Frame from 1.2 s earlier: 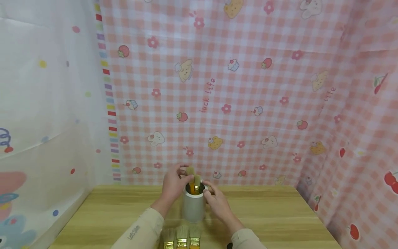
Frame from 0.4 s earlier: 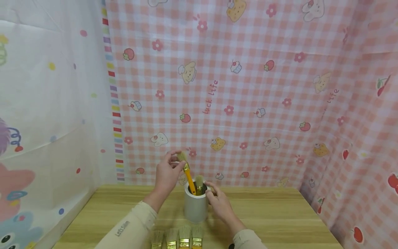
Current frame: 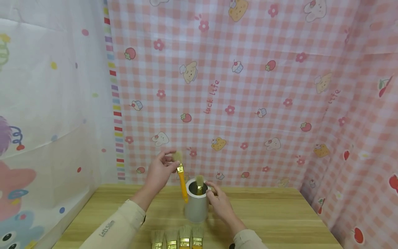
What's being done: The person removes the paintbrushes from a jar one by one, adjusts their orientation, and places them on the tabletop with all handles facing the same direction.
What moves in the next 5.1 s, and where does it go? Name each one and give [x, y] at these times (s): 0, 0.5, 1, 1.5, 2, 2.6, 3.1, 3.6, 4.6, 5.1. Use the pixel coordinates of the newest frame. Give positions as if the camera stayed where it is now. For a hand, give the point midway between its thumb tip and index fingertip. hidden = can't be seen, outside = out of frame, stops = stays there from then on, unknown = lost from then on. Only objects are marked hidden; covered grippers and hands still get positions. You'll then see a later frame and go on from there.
paintbrush with orange handle: [181, 176] [165, 194] [148, 209] [136, 240] outside [144, 248] stops
left hand: [179, 155] [167, 168] [151, 181] [143, 214] [146, 234] [148, 235] [149, 234] [151, 212] [204, 178] [201, 169]

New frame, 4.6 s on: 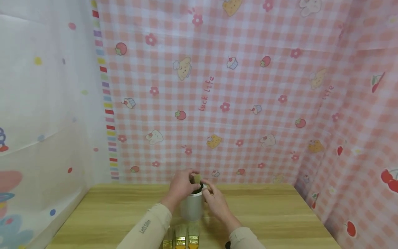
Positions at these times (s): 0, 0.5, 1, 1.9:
paintbrush with orange handle: [197, 182] [195, 182] [173, 171] [124, 248]
left hand: [199, 176] [196, 167] [165, 151] [130, 228]

